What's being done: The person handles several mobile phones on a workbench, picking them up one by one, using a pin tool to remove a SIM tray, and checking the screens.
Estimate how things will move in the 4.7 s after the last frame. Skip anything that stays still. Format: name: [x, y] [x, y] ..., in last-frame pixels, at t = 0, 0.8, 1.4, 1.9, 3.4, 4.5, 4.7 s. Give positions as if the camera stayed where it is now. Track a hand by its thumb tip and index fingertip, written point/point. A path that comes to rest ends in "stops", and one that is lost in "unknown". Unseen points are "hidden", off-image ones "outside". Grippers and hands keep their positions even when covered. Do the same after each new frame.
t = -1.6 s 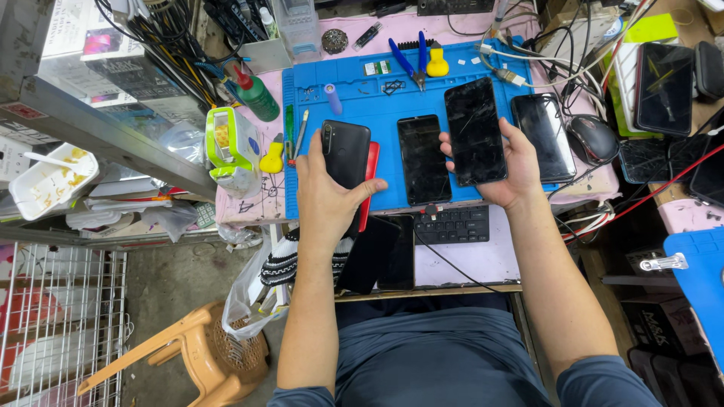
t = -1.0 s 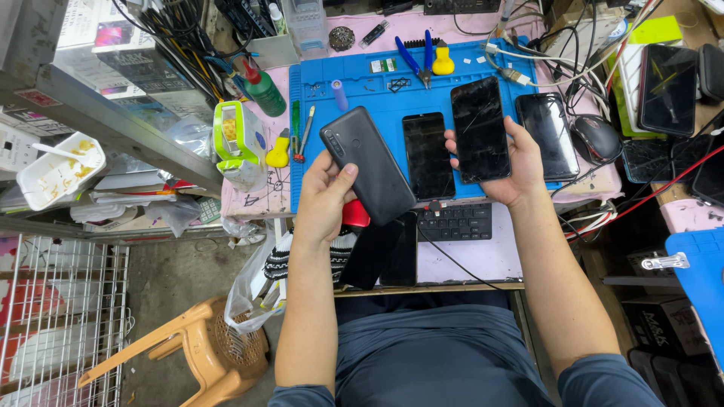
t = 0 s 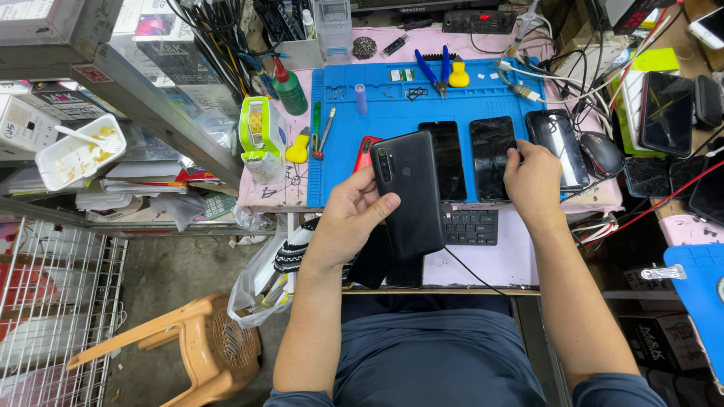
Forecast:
dark grey phone: [408, 194] [420, 184] [434, 216] [441, 229] [367, 169] [390, 154] [404, 148]
red phone: [366, 162] [366, 162] [366, 162] [366, 162] [366, 162] [428, 199] [443, 192]
left hand: [396, 199]/[401, 167] [416, 209]/[412, 173] [404, 212]/[395, 189] [419, 224]/[402, 189] [365, 165]/[356, 132] [405, 181]/[366, 124] [420, 172]/[379, 117]
right hand: [512, 150]/[517, 142] [416, 236]/[428, 181] [474, 220]/[425, 205] [487, 239]/[426, 213] [423, 250]/[414, 224] [504, 209]/[522, 186] [505, 209]/[522, 186]

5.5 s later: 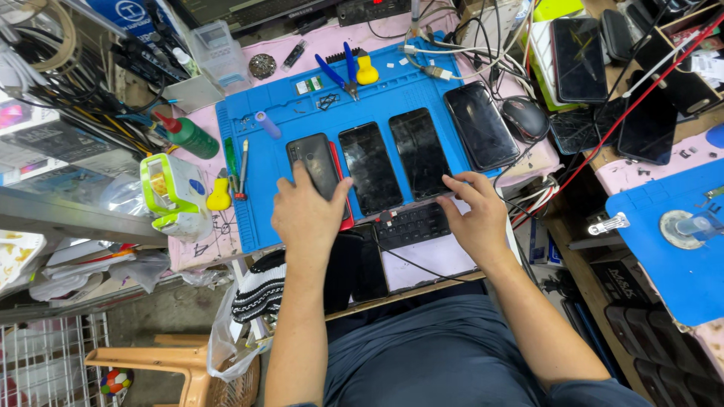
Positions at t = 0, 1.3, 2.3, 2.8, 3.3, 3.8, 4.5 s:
red phone: [338, 181] [341, 191] [341, 191] [344, 223] [341, 224] [339, 223] [339, 184]
left hand: [349, 183]/[294, 165] [290, 193]/[286, 183] [343, 245]/[304, 187] [348, 240]/[311, 187] [344, 234]/[308, 186] [351, 243]/[313, 186] [350, 224]/[319, 188]
right hand: [440, 198]/[447, 176] [440, 197]/[435, 201] [432, 207]/[439, 169] [429, 205]/[431, 181] stops

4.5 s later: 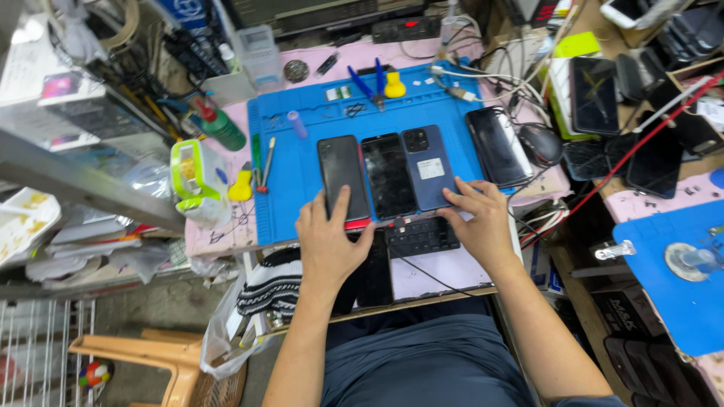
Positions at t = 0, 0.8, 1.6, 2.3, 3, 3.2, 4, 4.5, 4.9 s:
dark grey phone: [343, 179] [337, 185] [309, 196] [288, 189] [296, 189] stops
red phone: [362, 187] [358, 186] [330, 201] [309, 197] [316, 195] stops
black phone: [389, 175] [389, 175] [389, 175] [389, 175] [389, 173] [390, 172] [446, 160] [464, 159] [458, 158]
blue phone with white sticker: [430, 167] [430, 167] [430, 167] [430, 167] [434, 168] [442, 164] [503, 138] [503, 151] [487, 160]
left hand: [369, 226]/[344, 188] [370, 219]/[332, 194] [334, 225]/[294, 200] [320, 216]/[275, 196] [430, 208]/[385, 163] [424, 206]/[382, 159] [473, 183]/[434, 137] [495, 180]/[458, 143] [482, 183]/[463, 150]
right hand: [441, 213]/[446, 190] [440, 213]/[447, 190] [438, 215]/[442, 191] [438, 215]/[443, 191] [450, 210]/[453, 187] [462, 203]/[467, 183] [533, 187]/[540, 173] [531, 197]/[539, 182] [516, 204]/[524, 189]

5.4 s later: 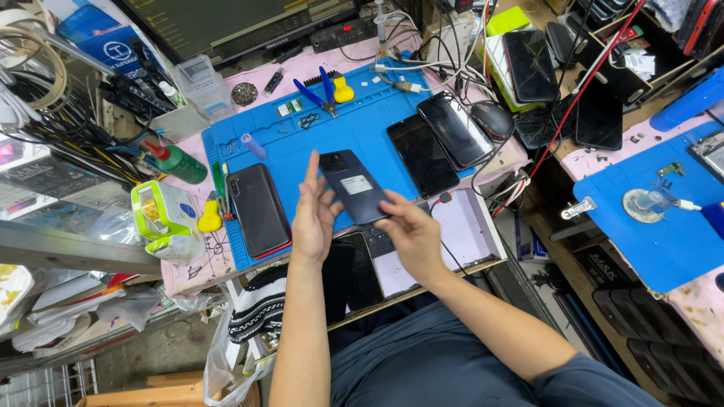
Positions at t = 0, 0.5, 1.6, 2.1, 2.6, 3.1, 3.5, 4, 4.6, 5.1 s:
phone in red-edged case: [529, 66] [529, 66] [501, 75] [379, 231] [387, 212] [394, 212] stops
left hand: [303, 183]/[312, 155] [334, 190]/[317, 162] stops
right hand: [383, 221]/[383, 204] [392, 197]/[392, 191] [482, 90]/[506, 72] [412, 198]/[359, 208] [414, 191]/[368, 192] [422, 193]/[371, 196] stops

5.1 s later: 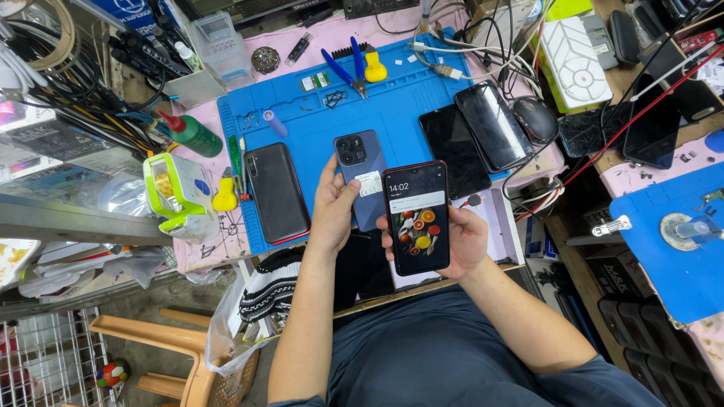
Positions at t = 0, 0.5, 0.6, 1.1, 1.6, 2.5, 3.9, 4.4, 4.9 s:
phone in red-edged case: [417, 217] [417, 218] [418, 219] [418, 218] [417, 216] [424, 207] [422, 208] [419, 216] [547, 101]
right hand: [453, 203]/[393, 199] [454, 202]/[394, 200] [454, 203]/[394, 200] [455, 203]/[395, 197] [453, 201]/[396, 196] [468, 194]/[403, 184] [466, 194]/[401, 185] [468, 202]/[397, 192] [593, 90]/[539, 75]

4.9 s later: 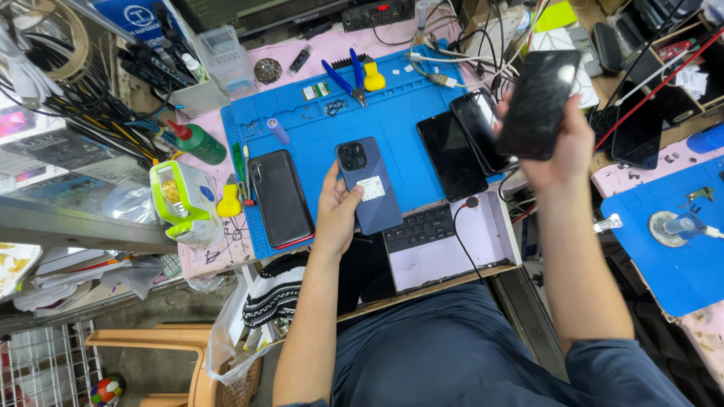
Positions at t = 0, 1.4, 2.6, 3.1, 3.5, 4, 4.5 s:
blue phone with white sticker: [369, 185] [368, 181] [350, 186] [352, 181] [354, 182] [358, 183] [432, 172]
phone in red-edged case: [539, 105] [560, 64] [575, 69] stops
white charging cable: hidden hidden hidden hidden [688, 48] [632, 136] [549, 107]
left hand: [361, 187]/[344, 155] [357, 185]/[345, 153] [335, 177]/[334, 151] [342, 167]/[348, 151] [344, 166]/[353, 154] [347, 171]/[354, 153] [430, 155]/[427, 132]
right hand: [581, 94]/[530, 81] [584, 55]/[585, 57] [365, 247]/[372, 198] [430, 215]/[430, 200] [654, 81]/[703, 43] [576, 180]/[559, 176] [501, 128]/[494, 117]

